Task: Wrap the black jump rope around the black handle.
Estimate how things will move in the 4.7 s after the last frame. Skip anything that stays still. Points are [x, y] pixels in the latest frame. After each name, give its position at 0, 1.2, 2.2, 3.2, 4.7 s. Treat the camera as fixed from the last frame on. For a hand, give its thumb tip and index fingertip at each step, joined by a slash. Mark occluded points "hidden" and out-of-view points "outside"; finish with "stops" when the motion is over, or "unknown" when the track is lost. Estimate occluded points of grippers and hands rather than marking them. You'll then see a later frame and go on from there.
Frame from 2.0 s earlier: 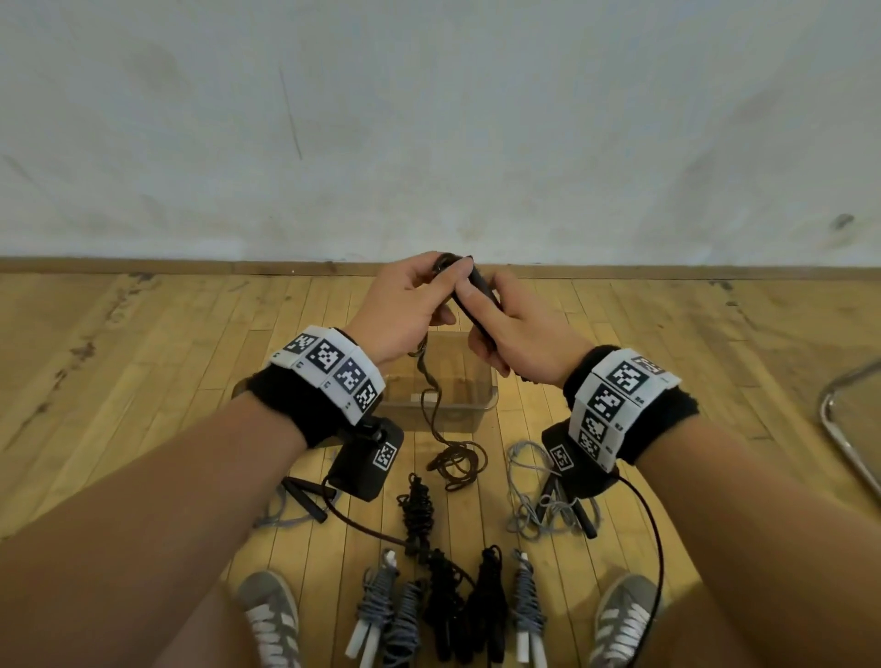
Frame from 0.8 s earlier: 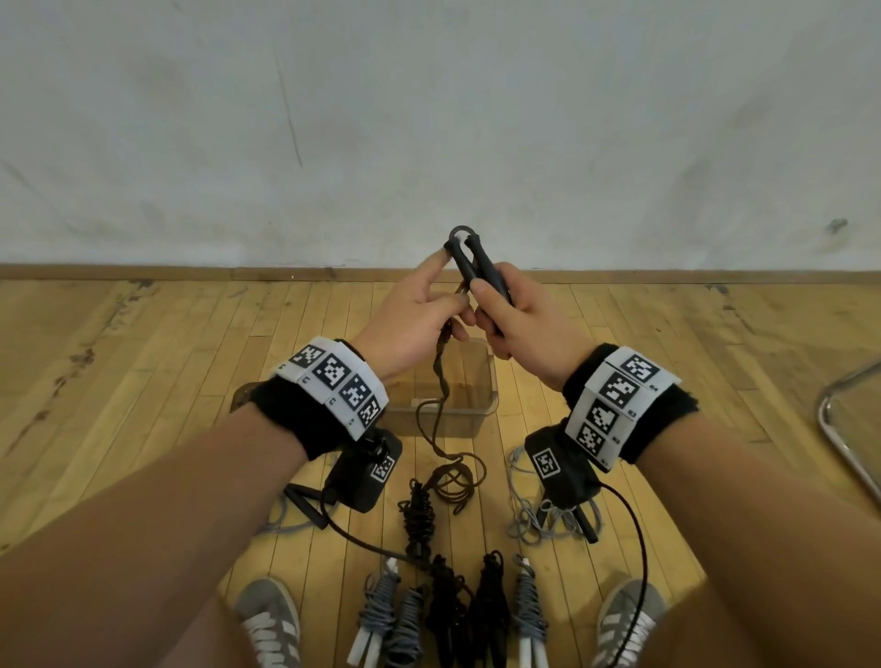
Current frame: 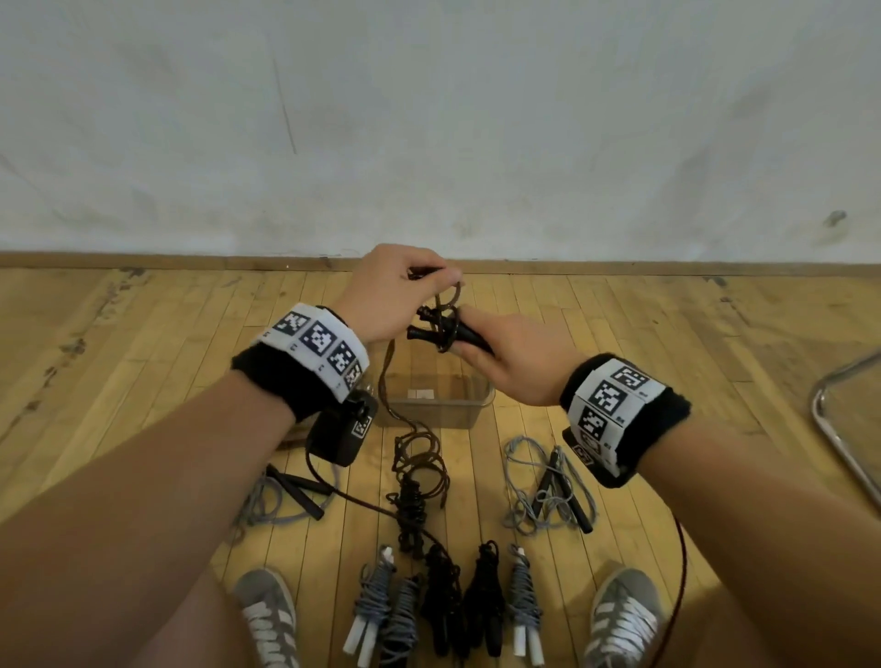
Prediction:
black jump rope with black handles: [443, 328] [500, 304] [491, 269] [470, 276] [473, 261]
left hand: [456, 268]/[464, 280] [491, 298]/[491, 310] [479, 290]/[490, 312] [450, 250]/[454, 283] [458, 245]/[462, 292]
right hand: [451, 344]/[455, 340] [502, 310]/[508, 316] [493, 283]/[491, 239] [466, 301]/[473, 248] [463, 300]/[470, 255]

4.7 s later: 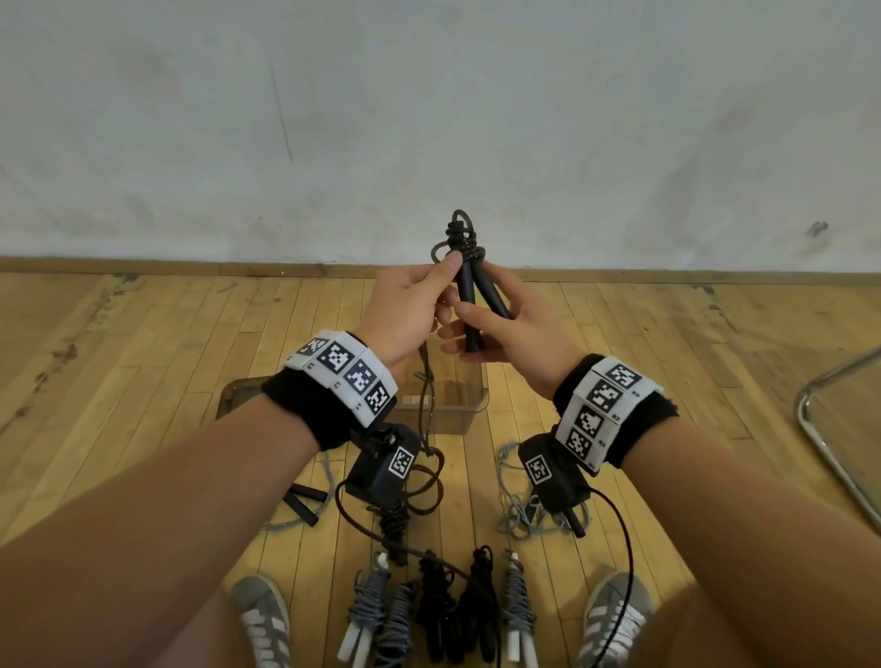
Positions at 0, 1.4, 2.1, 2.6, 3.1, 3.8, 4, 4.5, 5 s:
black jump rope with black handles: [468, 269] [458, 275] [476, 267] [479, 273] [453, 274] [480, 261] [488, 255] [451, 262] [469, 265]
left hand: [454, 254]/[457, 299] [449, 248]/[455, 283] [454, 264]/[468, 277] [457, 257]/[471, 276] [454, 246]/[455, 280] [461, 266]/[464, 308] [459, 282]/[465, 297] [457, 256]/[466, 290] [454, 259]/[468, 283]
right hand: [458, 306]/[465, 263] [470, 302]/[459, 251] [476, 296]/[471, 257] [482, 302]/[488, 258] [457, 304]/[466, 247] [486, 299]/[488, 242] [497, 290]/[504, 232] [483, 288]/[472, 251] [467, 294]/[496, 238]

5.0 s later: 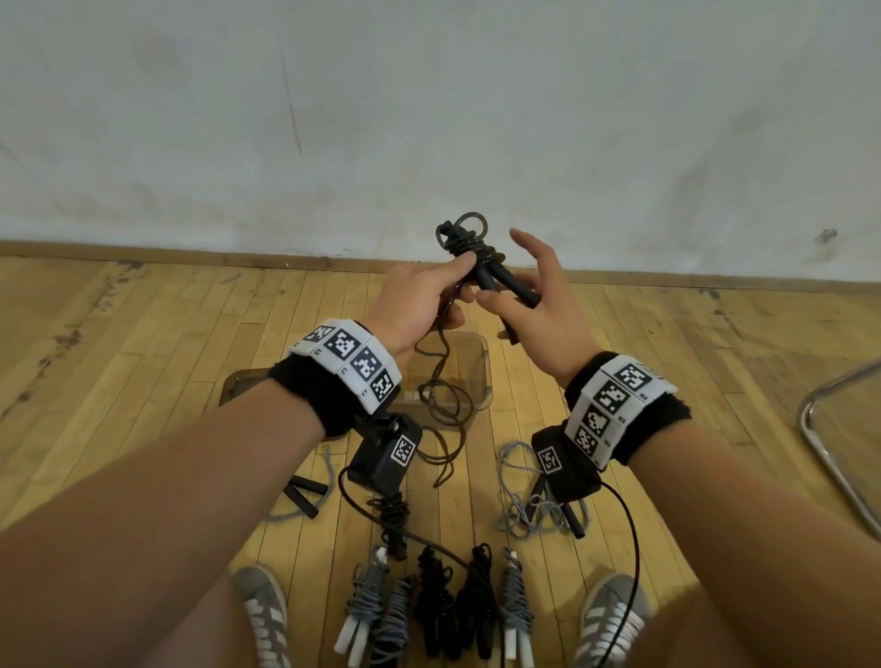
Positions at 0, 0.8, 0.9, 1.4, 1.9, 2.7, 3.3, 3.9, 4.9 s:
black jump rope with black handles: [480, 262] [494, 264] [500, 258] [457, 256] [479, 250] [501, 259] [476, 286] [469, 259] [469, 250]
left hand: [466, 255]/[478, 280] [478, 278]/[476, 290] [481, 280]/[484, 286] [469, 251]/[473, 288] [472, 249]/[482, 278] [476, 269]/[480, 265] [468, 264]/[465, 283] [461, 249]/[467, 272] [477, 248]/[476, 267]
right hand: [477, 290]/[508, 235] [495, 295]/[511, 240] [503, 289]/[520, 235] [495, 281]/[486, 238] [475, 290]/[473, 268] [504, 292]/[522, 238] [486, 311]/[477, 256] [478, 282]/[483, 256] [502, 279]/[488, 240]

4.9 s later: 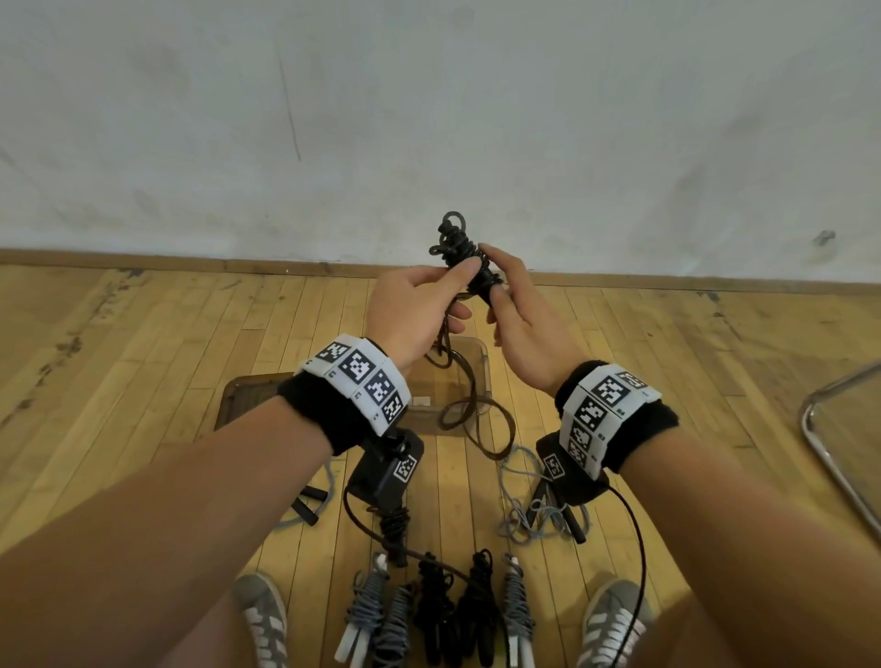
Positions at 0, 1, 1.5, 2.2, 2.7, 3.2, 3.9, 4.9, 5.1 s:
black jump rope with black handles: [465, 256] [467, 263] [465, 260] [472, 256] [467, 263] [487, 261] [488, 254] [499, 258] [504, 253]
left hand: [474, 254]/[473, 273] [469, 273]/[456, 269] [471, 258]/[472, 283] [464, 271]/[470, 278] [458, 253]/[461, 274] [477, 263]/[477, 277] [476, 277]/[479, 272] [483, 296]/[487, 294] [480, 292]/[483, 288]
right hand: [499, 285]/[484, 246] [482, 293]/[502, 248] [472, 301]/[482, 249] [493, 274]/[492, 249] [470, 289]/[483, 250] [486, 288]/[482, 254] [506, 284]/[506, 229] [493, 295]/[501, 246] [499, 290]/[509, 232]

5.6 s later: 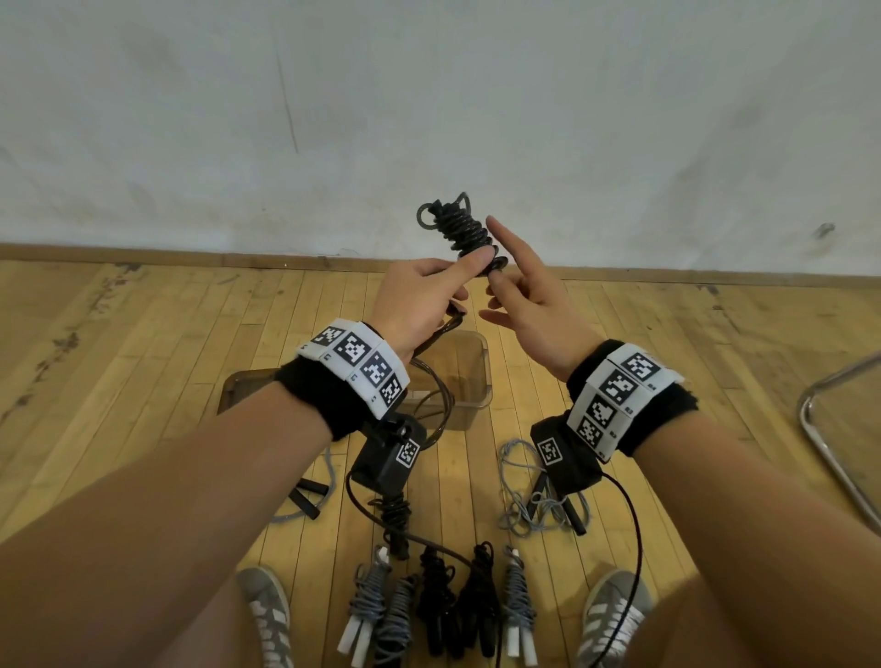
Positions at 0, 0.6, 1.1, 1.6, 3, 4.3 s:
black jump rope with black handles: [468, 237] [484, 245] [489, 258] [460, 246] [487, 253] [474, 266]
left hand: [484, 246]/[481, 273] [482, 261]/[488, 278] [471, 311]/[477, 296] [477, 252]/[465, 267] [458, 254]/[467, 260] [472, 261]/[463, 310]
right hand: [490, 273]/[490, 215] [488, 280]/[495, 240] [498, 289]/[505, 228] [481, 287]/[476, 245] [499, 286]/[520, 234] [488, 285]/[505, 225]

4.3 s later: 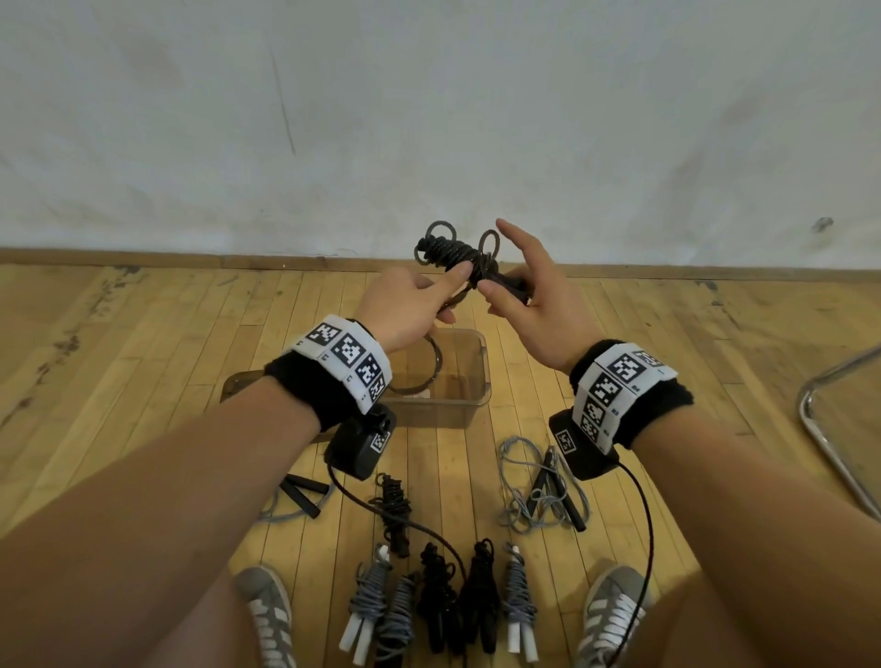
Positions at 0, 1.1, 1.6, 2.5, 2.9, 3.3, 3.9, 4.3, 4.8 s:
black jump rope with black handles: [469, 263] [466, 254] [475, 242] [461, 260] [474, 269] [448, 265] [462, 268] stops
left hand: [467, 258]/[459, 307] [472, 246]/[447, 264] [478, 270]/[460, 264] [462, 251]/[430, 263] [470, 279]/[444, 271] [464, 241]/[426, 270] [470, 254]/[441, 270] [468, 258]/[438, 269] [461, 253]/[447, 266]
right hand: [483, 282]/[500, 222] [504, 253]/[488, 241] [494, 270]/[495, 233] [474, 295]/[486, 250] [484, 306]/[487, 258] [458, 302]/[459, 248] [476, 291]/[480, 263] [481, 294]/[491, 244] [471, 302]/[478, 249]

